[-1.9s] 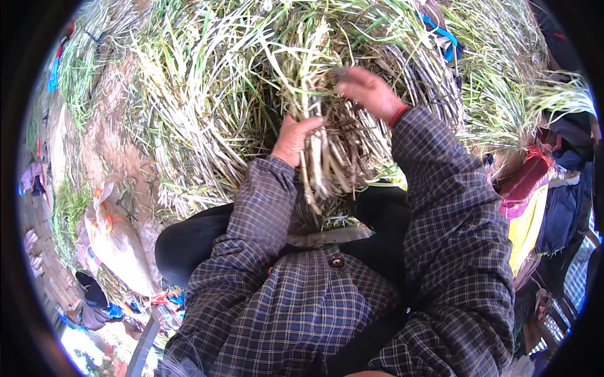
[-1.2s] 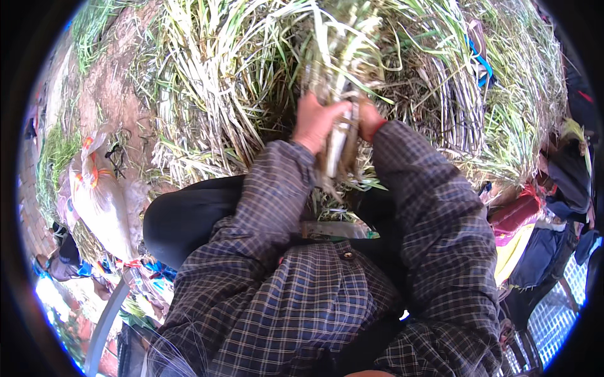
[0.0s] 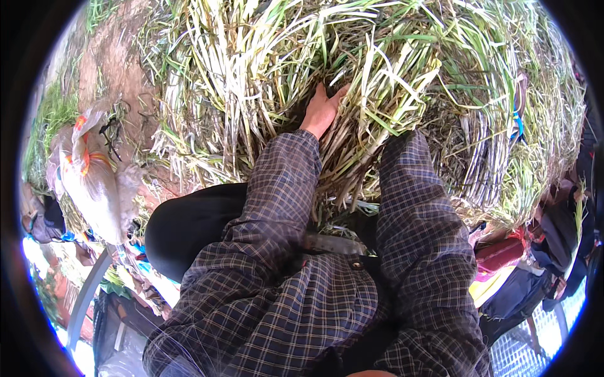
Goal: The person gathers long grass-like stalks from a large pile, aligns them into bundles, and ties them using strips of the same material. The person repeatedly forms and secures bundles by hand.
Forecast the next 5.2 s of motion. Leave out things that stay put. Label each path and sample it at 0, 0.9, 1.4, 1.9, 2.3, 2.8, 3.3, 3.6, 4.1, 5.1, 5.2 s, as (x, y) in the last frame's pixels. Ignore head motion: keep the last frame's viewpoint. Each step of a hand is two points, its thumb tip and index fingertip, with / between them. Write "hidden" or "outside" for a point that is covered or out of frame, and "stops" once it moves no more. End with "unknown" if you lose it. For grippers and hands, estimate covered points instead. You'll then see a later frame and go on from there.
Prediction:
large bundle of unpeeled green stalks: (376, 108) (465, 223) (363, 76) (363, 75) (358, 62) (360, 63) (357, 99) (352, 93) (356, 83) (345, 82) (344, 107)
left hand: (346, 87)/(320, 85) (416, 241)/(417, 187) (288, 97)/(293, 92) (315, 97)/(296, 79) (341, 74)/(311, 53) (348, 74)/(312, 51) (327, 68)/(314, 61) (329, 68)/(313, 61) (333, 53)/(312, 46) (312, 69)/(314, 65) (296, 59)/(309, 64)
right hand: (398, 95)/(382, 93) (442, 184)/(434, 166) (403, 133)/(418, 121) (407, 108)/(416, 99) (382, 71)/(411, 69) (372, 78)/(390, 63) (408, 92)/(407, 75) (390, 91)/(393, 86) (399, 64)/(419, 62) (387, 87)/(379, 83) (403, 86)/(388, 82)

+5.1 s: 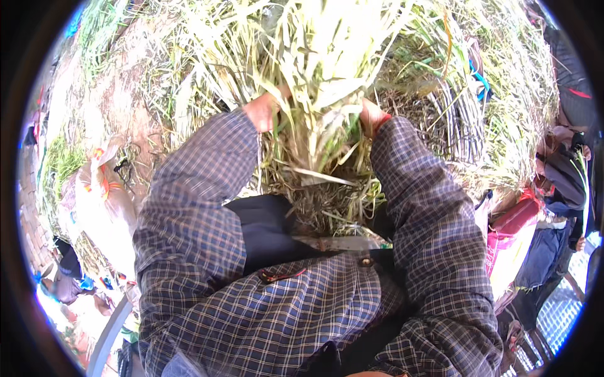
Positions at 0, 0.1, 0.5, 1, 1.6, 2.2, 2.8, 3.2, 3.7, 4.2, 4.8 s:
large bundle of unpeeled green stalks: (319, 85) (323, 104) (303, 103) (295, 99) (296, 102) (299, 106) (305, 105) (308, 95) (299, 85) (311, 84) (314, 121)
left hand: (291, 77)/(293, 79) (278, 73)/(289, 78) (253, 69)/(278, 82) (228, 76)/(250, 83) (225, 71)/(243, 73) (207, 68)/(225, 62) (214, 46)/(226, 48) (225, 58)/(223, 54) (234, 68)/(242, 61) (264, 101)/(263, 90) (186, 188)/(189, 162)
right hand: (349, 78)/(346, 81) (361, 74)/(353, 78) (368, 79)/(342, 80) (341, 85)/(323, 91) (349, 74)/(335, 79) (354, 72)/(341, 76) (359, 78)/(349, 81) (403, 80)/(406, 75) (326, 90)/(342, 69) (353, 83)/(359, 78) (368, 96)/(371, 88)

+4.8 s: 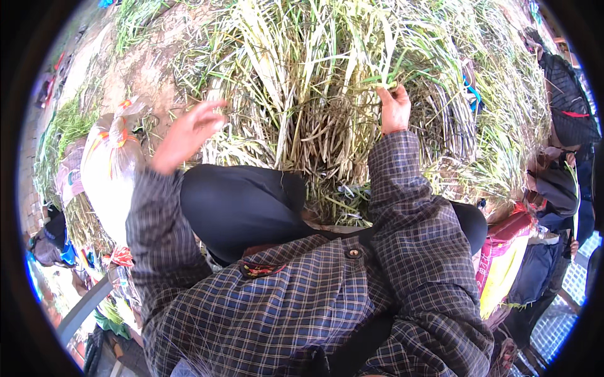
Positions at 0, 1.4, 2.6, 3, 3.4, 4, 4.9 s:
small bunch of pale peeled stalks: (387, 71) (326, 105) (296, 116) (351, 95) (292, 125) (289, 132) (291, 115)
left hand: (221, 126)/(228, 109) (304, 94)/(310, 94) (296, 118)/(314, 115) (314, 129)/(313, 111) (275, 96)/(298, 90) (312, 121)/(321, 128) (322, 112)/(333, 111)
right hand: (378, 88)/(381, 82) (371, 106)/(367, 103) (326, 130)/(328, 120) (355, 126)/(352, 119) (330, 170)/(330, 166) (362, 133)/(364, 128) (442, 79)/(430, 75)

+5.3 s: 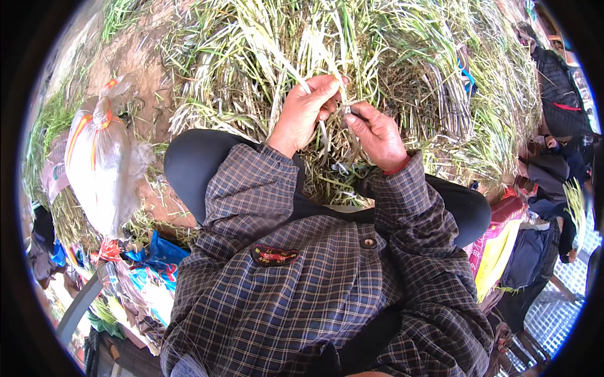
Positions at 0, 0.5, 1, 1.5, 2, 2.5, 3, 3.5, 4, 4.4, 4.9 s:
small bunch of pale peeled stalks: (302, 83) (299, 80) (261, 78) (279, 85) (306, 86) (264, 98) (284, 97) (285, 86) (274, 83) (254, 77) (288, 89)
long green stalk: hidden hidden hidden hidden hidden hidden (386, 59) (374, 62) (311, 81) (284, 73) (316, 89)
left hand: (335, 84)/(342, 83) (325, 83)/(330, 84) (247, 64)/(256, 63) (291, 79)/(302, 76) (325, 93)/(331, 84) (258, 77)/(273, 76) (319, 105)/(336, 102) (321, 85)/(329, 83) (295, 74)/(302, 73) (265, 61)/(271, 59) (292, 70)/(305, 67)
right hand: (348, 122)/(347, 114) (354, 112)/(360, 107) (424, 102)/(420, 103) (367, 125)/(375, 105) (347, 133)/(350, 132) (441, 95)/(422, 101) (378, 56)/(384, 52) (371, 68)/(367, 65) (360, 111)/(356, 113) (360, 156)/(361, 143) (328, 118)/(322, 117)

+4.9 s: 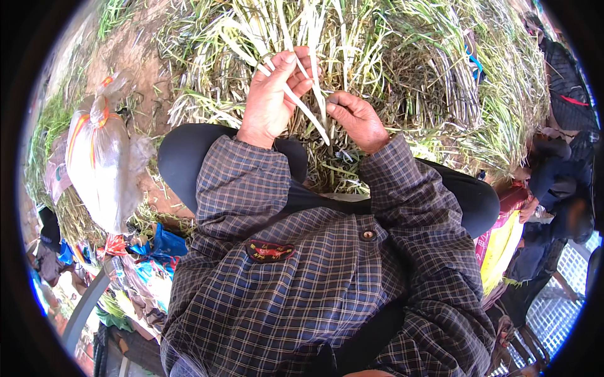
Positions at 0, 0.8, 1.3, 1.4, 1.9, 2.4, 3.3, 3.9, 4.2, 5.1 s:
small bunch of pale peeled stalks: (285, 75) (300, 83) (298, 86) (294, 83) (260, 75) (339, 86) (321, 79) (254, 67) (248, 73) (237, 67)
long green stalk: (314, 75) (312, 76) (313, 81) (308, 82) (280, 66) (357, 82) (331, 75) (273, 68) (267, 67) hidden
left hand: (287, 56)/(301, 52) (332, 95)/(338, 88) (322, 86)/(337, 89) (305, 79)/(321, 84) (264, 61)/(276, 55) (348, 110)/(353, 112) (335, 99)/(338, 95) (247, 55)/(265, 52) (235, 59)/(252, 57) (263, 56)/(278, 49)
right hand: (328, 105)/(322, 104) (336, 108)/(336, 105) (358, 93)/(357, 95) (388, 85)/(384, 88) (454, 91)/(449, 94) (363, 90)/(357, 87) (420, 75)/(413, 76) (363, 118)/(356, 119) (518, 180)/(516, 179) (356, 59)/(357, 55)

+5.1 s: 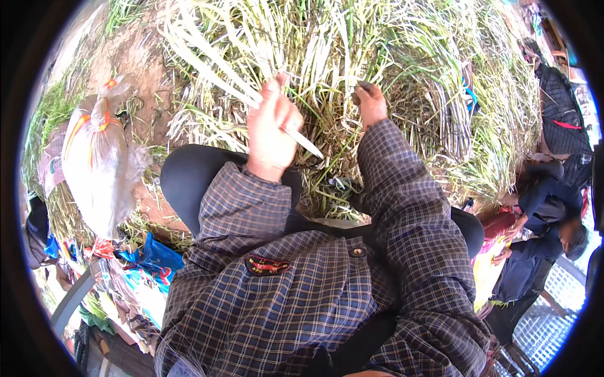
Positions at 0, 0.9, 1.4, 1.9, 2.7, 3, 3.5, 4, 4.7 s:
small bunch of pale peeled stalks: (247, 94) (288, 78) (229, 90) (273, 84) (264, 96) (223, 90) (249, 89) (259, 99) (315, 147)
left hand: (273, 86)/(288, 81) (324, 102)/(325, 103) (191, 75)/(198, 70) (289, 89)/(299, 88) (262, 81)/(272, 82) (197, 76)/(207, 71) (262, 76)/(268, 64) (263, 84)/(276, 87) (334, 169)/(348, 168)
right hand: (357, 89)/(358, 84) (330, 122)/(332, 116) (435, 129)/(428, 126) (338, 131)/(331, 114) (460, 122)/(454, 122) (534, 191)/(532, 194) (336, 150)/(336, 151) (355, 153)/(350, 135) (403, 97)/(401, 92)

